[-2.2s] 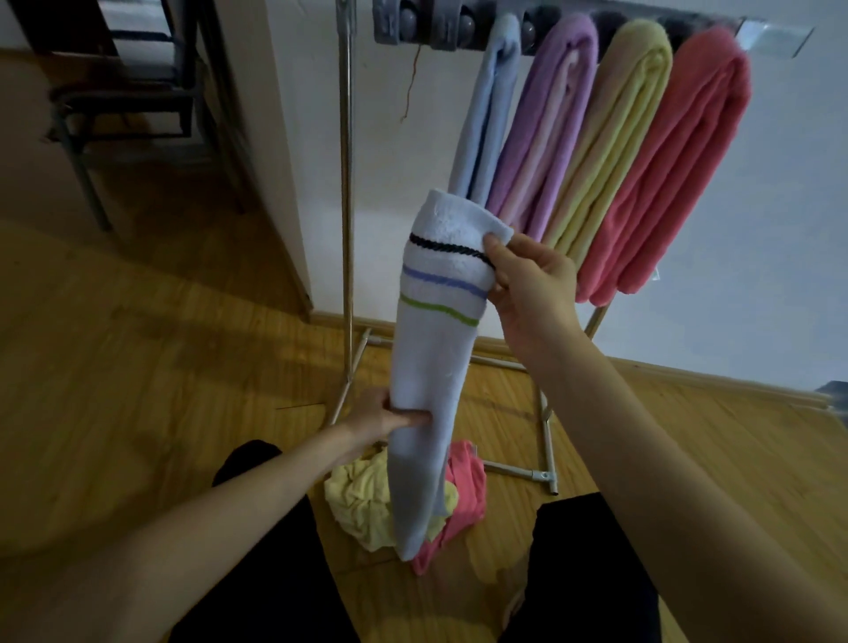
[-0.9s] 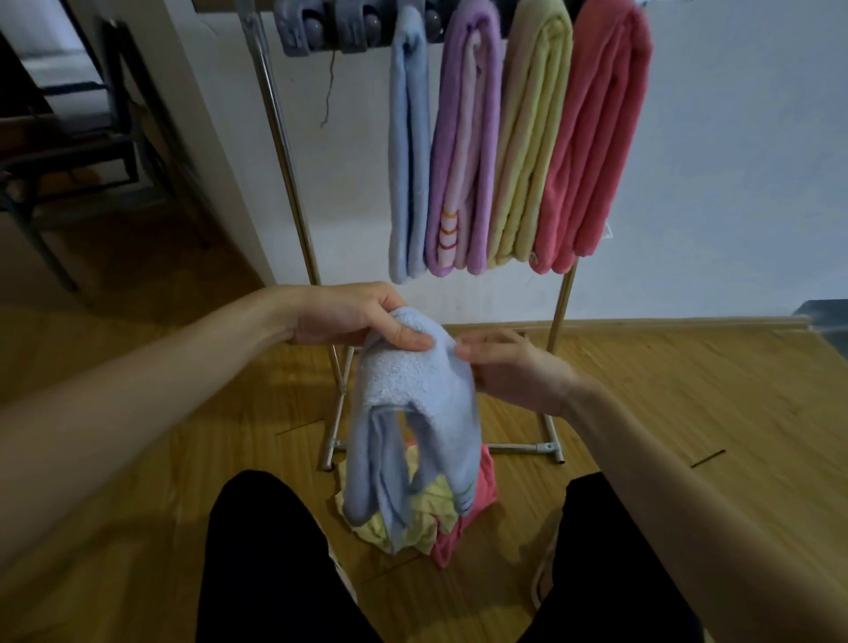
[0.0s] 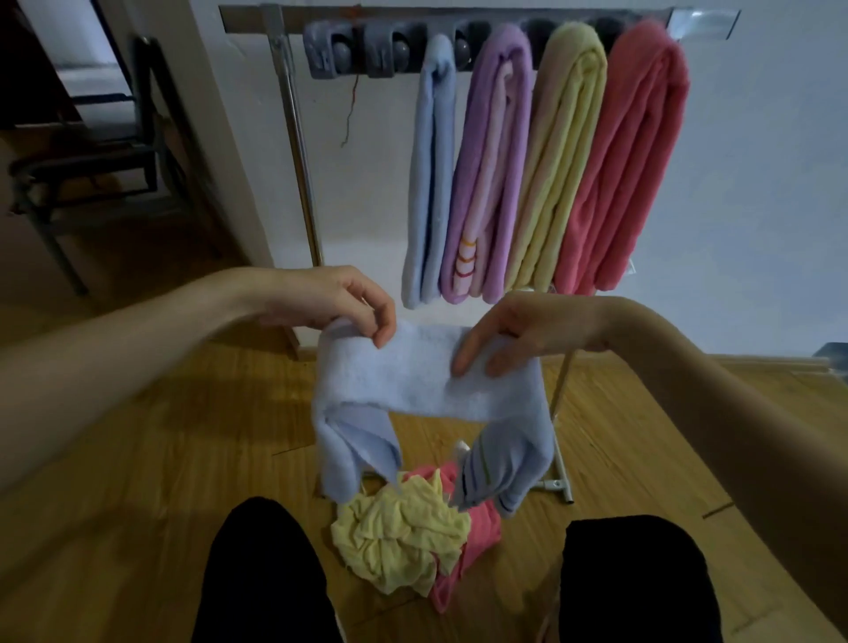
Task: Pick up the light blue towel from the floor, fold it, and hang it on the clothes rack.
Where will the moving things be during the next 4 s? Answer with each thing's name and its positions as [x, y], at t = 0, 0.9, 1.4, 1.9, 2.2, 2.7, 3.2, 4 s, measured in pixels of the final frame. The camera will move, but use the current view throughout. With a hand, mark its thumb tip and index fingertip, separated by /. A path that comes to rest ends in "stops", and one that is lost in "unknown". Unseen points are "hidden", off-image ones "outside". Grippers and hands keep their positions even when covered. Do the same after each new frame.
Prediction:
light blue striped towel: [424, 371] outside [447, 32] [450, 152] [461, 164] [468, 166] [462, 170] [447, 168]
left hand: [380, 338]/[382, 348] [366, 13]/outside [385, 68]/[413, 28] [415, 166]/[392, 83] [370, 194]/[358, 196] [458, 208]/[432, 203] [381, 214]/[362, 211] [374, 219]/[361, 202]
right hand: [491, 369]/[458, 371] [494, 2]/outside [482, 82]/[476, 50] [468, 144]/[470, 91] [469, 155]/[489, 127] [484, 189]/[496, 179] [452, 201]/[462, 200] [407, 258]/[418, 260]

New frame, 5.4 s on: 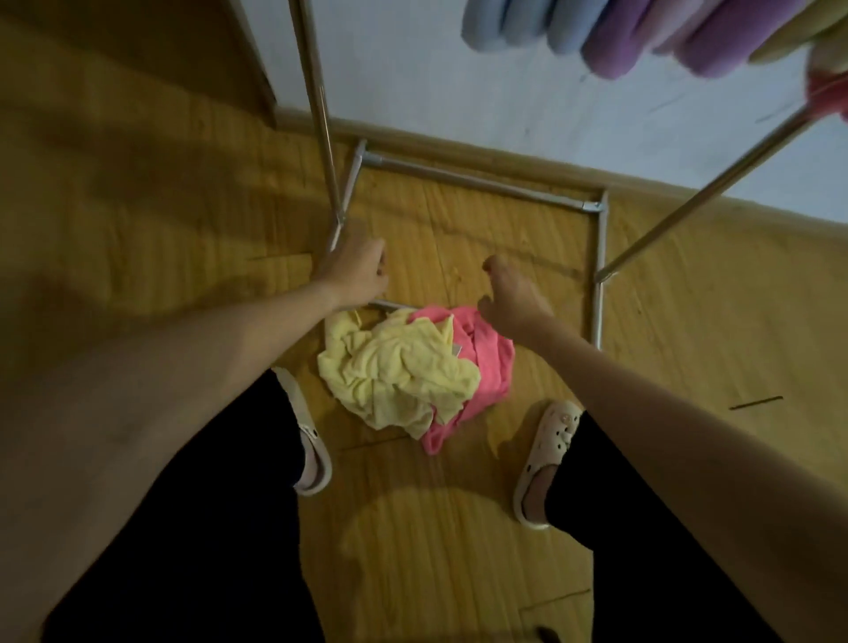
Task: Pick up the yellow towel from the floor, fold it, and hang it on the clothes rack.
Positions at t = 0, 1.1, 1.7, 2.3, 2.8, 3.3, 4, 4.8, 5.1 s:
plain yellow towel: [413, 367] [409, 344] hidden hidden hidden hidden hidden hidden hidden
left hand: [383, 272]/[382, 266] [394, 370]/[389, 366] [394, 405]/[392, 392] unknown
right hand: [487, 298]/[487, 269] [445, 392]/[453, 391] [553, 428]/[551, 390] unknown

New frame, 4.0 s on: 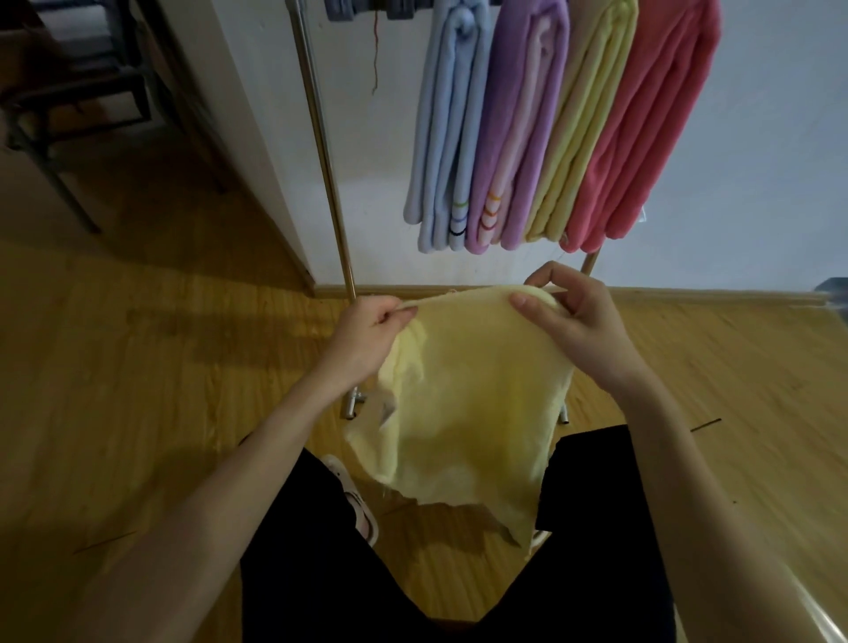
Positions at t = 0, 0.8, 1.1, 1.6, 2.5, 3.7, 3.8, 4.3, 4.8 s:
plain yellow towel: [470, 398] [412, 380] [414, 378] [433, 381] [442, 381] [479, 400] [478, 399] [475, 391] [477, 387]
left hand: [413, 306]/[400, 335] [372, 261]/[377, 250] [375, 262]/[376, 253] [374, 262]/[374, 254] [378, 273]/[379, 285] [469, 357]/[457, 359] [469, 358]/[463, 366] [505, 287]/[491, 283] [517, 274]/[495, 268]
right hand: [513, 295]/[524, 306] [465, 383]/[455, 390] [428, 372]/[438, 371] [459, 330]/[471, 342] [514, 279]/[516, 279] [507, 279]/[497, 274] [507, 284]/[501, 279] [504, 266]/[506, 263] [512, 257]/[502, 257]

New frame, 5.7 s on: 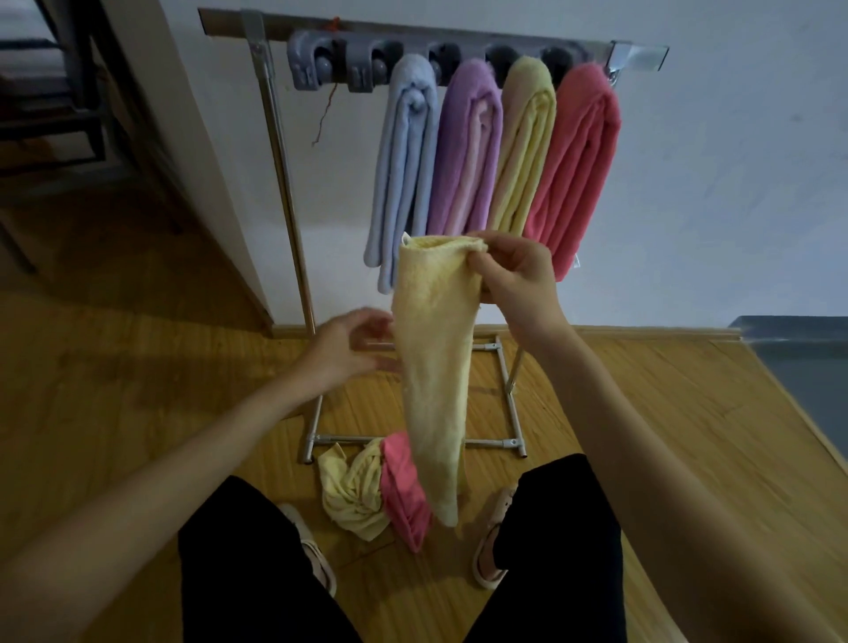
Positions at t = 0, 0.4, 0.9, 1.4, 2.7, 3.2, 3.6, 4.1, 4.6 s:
plain yellow towel: [435, 365] [428, 365] [412, 403] [428, 416] [301, 145] outside outside [292, 58] [300, 143]
left hand: [400, 368]/[401, 322] [422, 420]/[419, 406] [406, 373]/[408, 373] [436, 375]/[442, 375] [324, 238]/[335, 211] [282, 120]/[296, 88] [312, 62]/[327, 34] [335, 123]/[354, 83] [337, 193]/[334, 156]
right hand: [474, 256]/[457, 247] [477, 241]/[467, 244] [516, 367]/[518, 362] [454, 378]/[432, 361] [404, 243]/[383, 224] [355, 122]/[356, 91] [357, 94]/[361, 72] [376, 160]/[369, 141] [362, 211]/[382, 158]

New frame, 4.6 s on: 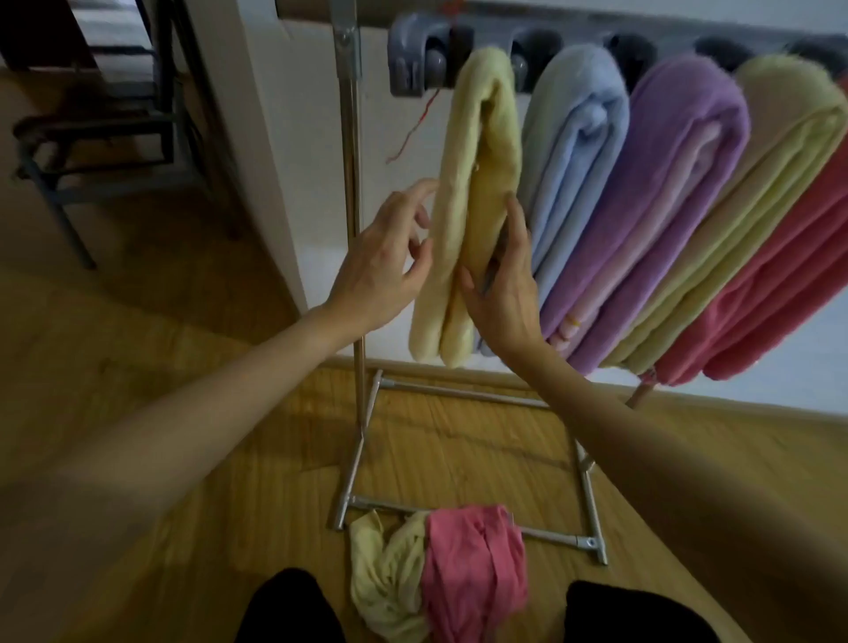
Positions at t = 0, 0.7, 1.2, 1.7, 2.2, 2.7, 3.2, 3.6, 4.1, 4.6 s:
plain yellow towel: [466, 206] hidden hidden hidden [601, 279] stops
yellow towel with brown stripes: [388, 574] [388, 574] [388, 574] [386, 522] [435, 516] [474, 510] [545, 550] [575, 619] outside outside
left hand: [433, 240]/[437, 186] [383, 548]/[376, 547] [370, 534]/[351, 539] [376, 522]/[378, 518] [420, 490]/[426, 486] [484, 439]/[501, 435] [583, 442]/[597, 448] [538, 562]/[529, 559] [461, 478]/[471, 481] [474, 490]/[489, 485]
right hand: [463, 265]/[508, 193] [437, 554]/[440, 512] [404, 551]/[392, 519] [399, 542]/[391, 508] [474, 507]/[451, 492] [608, 438]/[589, 425] [701, 385]/[675, 378] [727, 416]/[706, 410] [690, 559]/[693, 558] outside

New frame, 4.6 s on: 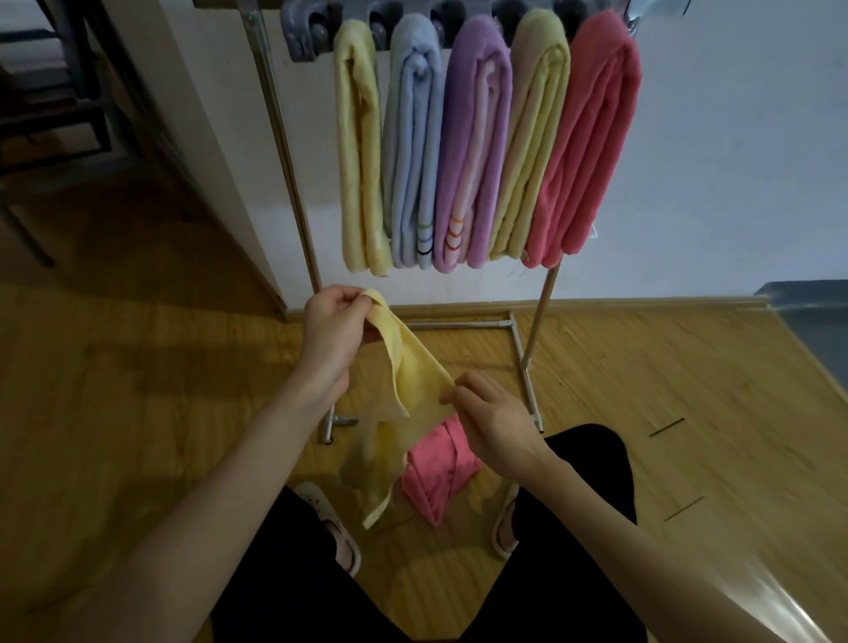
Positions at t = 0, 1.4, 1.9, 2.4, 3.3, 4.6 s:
yellow towel with brown stripes: [395, 398] [424, 395] [439, 387] [434, 415] [444, 426] [434, 377]
left hand: [365, 295]/[373, 290] [361, 286]/[349, 285] [400, 297]/[426, 288] [396, 396]/[439, 386] [453, 332]/[443, 330] [419, 346]/[388, 269]
right hand: [456, 399]/[444, 398] [496, 313]/[497, 308] [513, 282]/[509, 266] [477, 308]/[460, 304] [471, 310]/[465, 308] [463, 259]/[454, 252]

